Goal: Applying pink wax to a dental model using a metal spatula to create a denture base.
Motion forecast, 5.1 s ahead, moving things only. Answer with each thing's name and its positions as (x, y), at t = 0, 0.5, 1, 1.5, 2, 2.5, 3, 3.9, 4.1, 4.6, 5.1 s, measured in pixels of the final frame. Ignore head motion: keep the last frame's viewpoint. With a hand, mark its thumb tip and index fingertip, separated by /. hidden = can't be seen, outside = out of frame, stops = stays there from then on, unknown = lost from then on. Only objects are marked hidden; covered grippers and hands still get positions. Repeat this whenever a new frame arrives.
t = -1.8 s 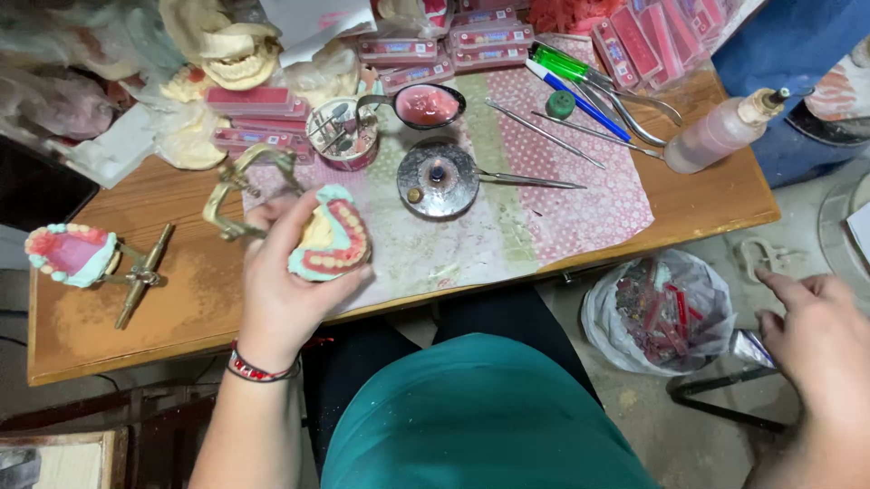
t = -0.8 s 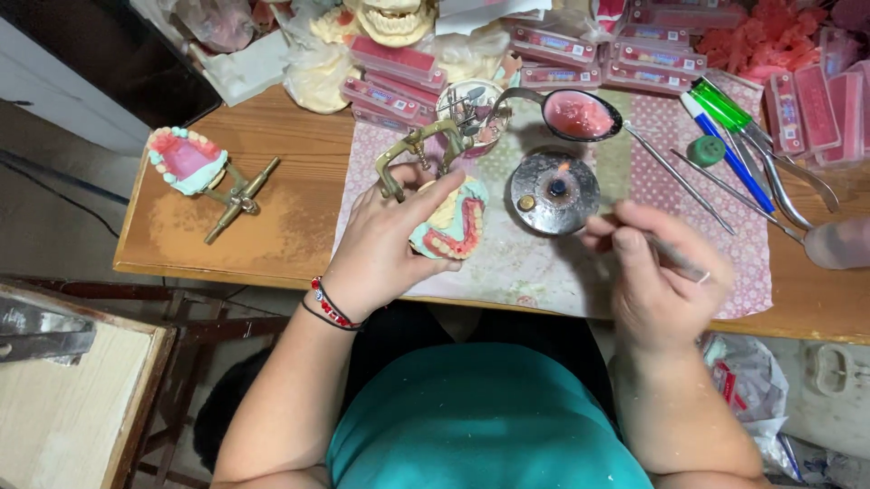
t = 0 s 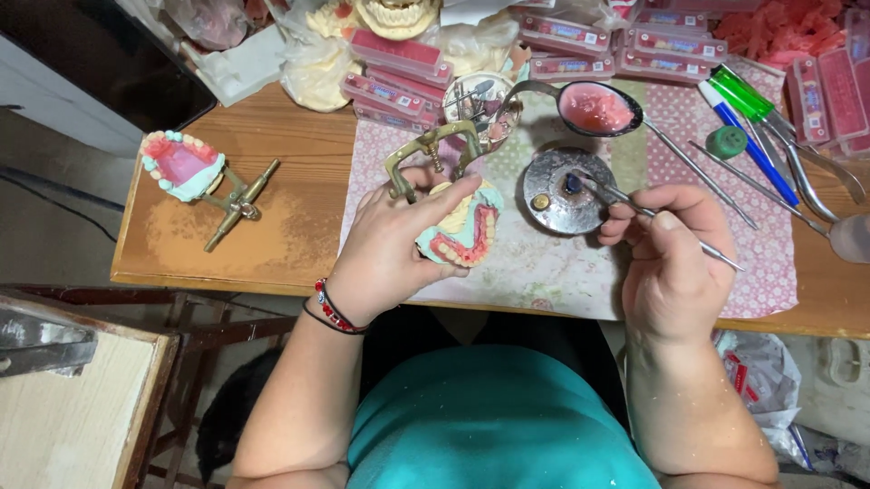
metal wax spatula: (655, 217) (657, 224) (620, 265) (555, 301) (548, 307) (559, 296) (549, 299) (553, 299) (547, 300) (546, 296) (560, 311)
left hand: (467, 272)/(475, 181) (459, 267)/(476, 179) (457, 266)/(474, 178) (449, 261)/(472, 178) (465, 269)/(473, 175) stops
right hand: (657, 217)/(645, 200) (657, 222)/(646, 209) (603, 264)/(593, 243) (543, 285)/(527, 287) (535, 290)/(511, 291) (549, 283)/(523, 279) (532, 284)/(506, 281) (538, 283)/(512, 275) (531, 285)/(506, 279) (531, 282)/(504, 275) (545, 295)/(526, 290)

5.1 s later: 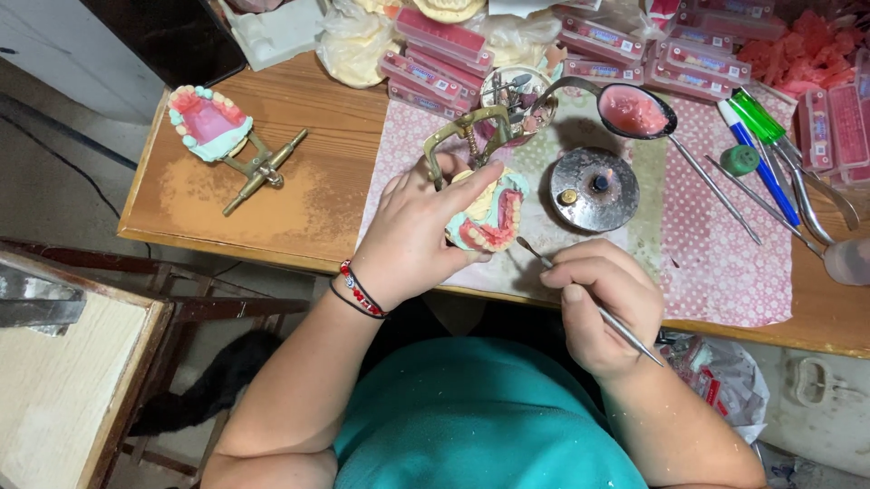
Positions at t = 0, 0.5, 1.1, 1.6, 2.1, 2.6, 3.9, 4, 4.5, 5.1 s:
lower denture model on brass articulator frame: (483, 204) (481, 204) (479, 204) (478, 203) (478, 202) (479, 204) (478, 202) (478, 202) (477, 204) (453, 223)
metal wax spatula: (589, 300) (575, 293) (577, 290) (533, 249) (510, 246) (760, 137) (754, 76) (752, 77) (808, 116) (683, 228)
left hand: (487, 255)/(500, 166) (484, 256)/(497, 164) (481, 256)/(496, 164) (484, 256)/(497, 166) (494, 260)/(498, 168) (486, 262)/(499, 168) (484, 261)/(497, 168) (485, 260)/(497, 168) (483, 262)/(489, 173) (449, 286)/(462, 206)
right hand: (571, 285)/(548, 281) (556, 265)/(531, 273) (566, 275)/(538, 271) (500, 242)/(502, 234) (479, 232)/(494, 239) (697, 121)/(750, 142) (701, 94)/(748, 80) (664, 87)/(743, 83) (775, 74)/(766, 25) (686, 211)/(661, 201)

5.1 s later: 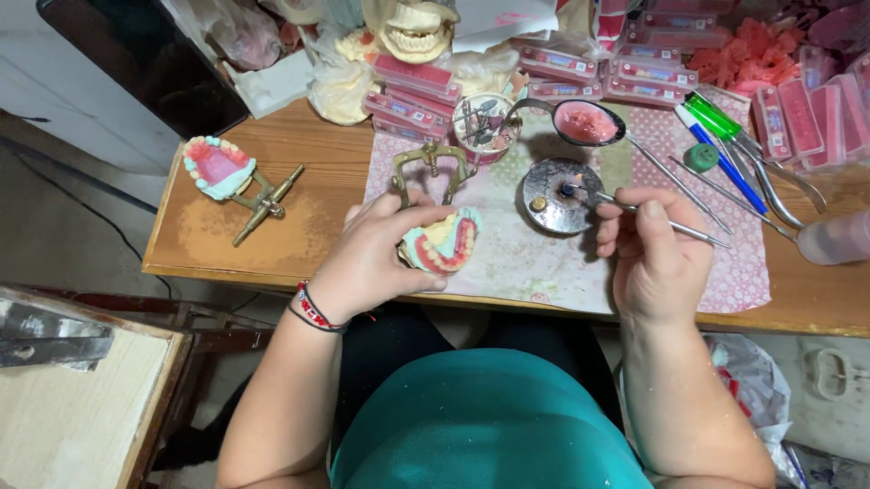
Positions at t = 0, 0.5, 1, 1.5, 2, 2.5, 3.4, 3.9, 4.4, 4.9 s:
lower denture model on brass articulator frame: (439, 232) (427, 233) (428, 236) (202, 288) (328, 239) (468, 200) (475, 213) stops
metal wax spatula: (647, 217) (657, 231) (657, 242) (402, 383) (655, 216) (650, 207) (652, 211) stops
left hand: (440, 290)/(446, 216) (428, 294)/(385, 215) (455, 275)/(363, 181) (294, 332)/(72, 254) (381, 286)/(282, 220) (487, 245)/(426, 154) (496, 267)/(434, 171) stops
right hand: (647, 202)/(625, 195) (663, 218)/(642, 217) (665, 235)/(633, 221) (365, 405)/(380, 351) (636, 203)/(628, 198) (656, 197)/(631, 194) (672, 201)/(640, 201) stops

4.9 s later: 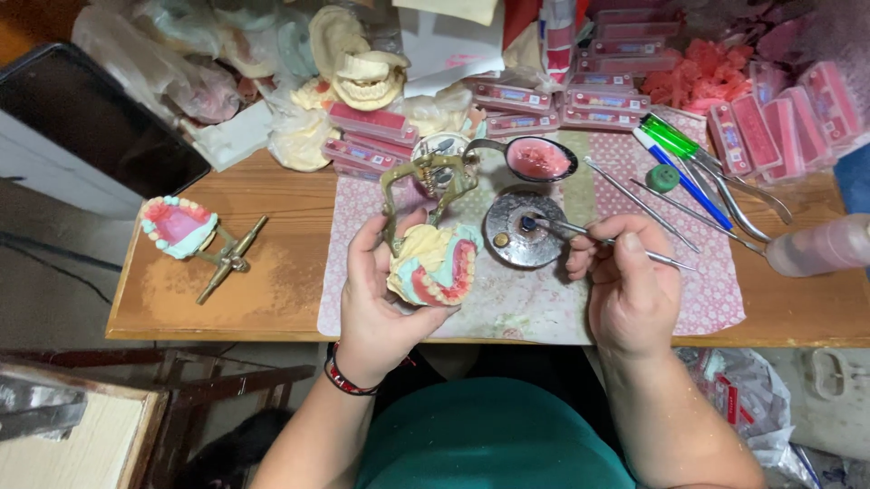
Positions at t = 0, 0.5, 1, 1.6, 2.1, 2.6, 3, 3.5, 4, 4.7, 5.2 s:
lower denture model on brass articulator frame: (430, 255) (432, 256) (435, 258) (433, 257) (433, 258) (432, 259) (433, 258) (433, 258) (442, 267) (444, 278) (439, 278)
metal wax spatula: (613, 244) (615, 248) (613, 246) (614, 247) (616, 247) (615, 247) (615, 248) (614, 248) (615, 260) (574, 280) (575, 284)
left hand: (453, 305)/(388, 220) (453, 308)/(389, 220) (455, 305)/(394, 219) (455, 307)/(395, 219) (454, 306)/(394, 222) (455, 306)/(391, 220) (456, 306)/(392, 221) (455, 308)/(394, 222) (461, 320)/(401, 219) (459, 329)/(411, 222) (456, 331)/(408, 221)
right hand: (625, 235)/(600, 233) (624, 236)/(597, 234) (625, 237)/(598, 235) (625, 236)/(598, 234) (626, 237)/(600, 234) (626, 237)/(599, 235) (625, 236)/(599, 236) (626, 238)/(600, 236) (629, 253)/(603, 243) (592, 277)/(572, 273) (596, 285)/(576, 275)

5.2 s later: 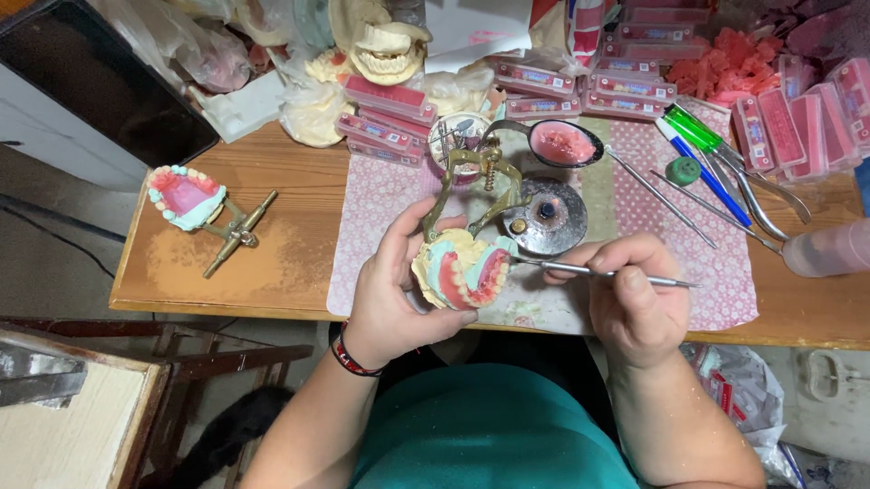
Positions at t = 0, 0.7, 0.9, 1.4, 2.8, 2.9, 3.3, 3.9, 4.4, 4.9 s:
lower denture model on brass articulator frame: (459, 261) (460, 262) (462, 263) (461, 261) (446, 248) stops
metal wax spatula: (600, 273) (597, 287) (598, 288) (605, 283) (637, 229) (634, 223) (635, 222) (652, 180) stops
left hand: (474, 316)/(429, 201) (475, 317)/(432, 204) (475, 318)/(432, 203) (474, 316)/(430, 203) (466, 308)/(405, 197) (465, 303)/(399, 197) (470, 294)/(394, 192) (464, 293)/(401, 194) stops
right hand: (623, 275)/(601, 264) (609, 296)/(587, 281) (606, 295)/(586, 280) (625, 290)/(602, 275) (666, 225)/(632, 220) (661, 217)/(629, 213) (660, 213)/(627, 212) (675, 168)/(646, 170) (675, 170)/(648, 167) (668, 172)/(645, 170)

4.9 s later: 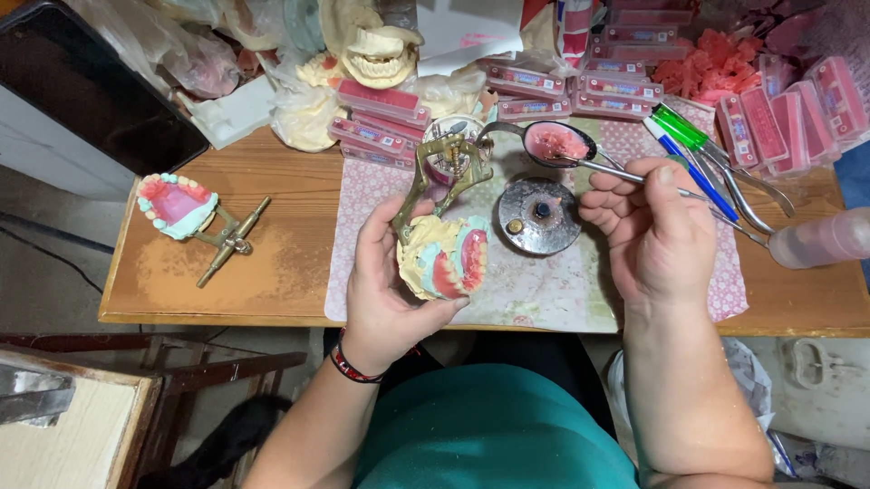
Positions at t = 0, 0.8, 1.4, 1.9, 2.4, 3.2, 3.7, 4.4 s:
metal wax spatula: (636, 178) (635, 178) (604, 226) (582, 256) (598, 250) (564, 251) (627, 218) (584, 248)
right hand: (656, 171)/(634, 170) (657, 169)/(632, 169) (636, 213)/(608, 216) (603, 257)/(577, 250) (628, 243)/(593, 241) (603, 243)/(575, 243) (661, 212)/(632, 212) (617, 243)/(581, 241)

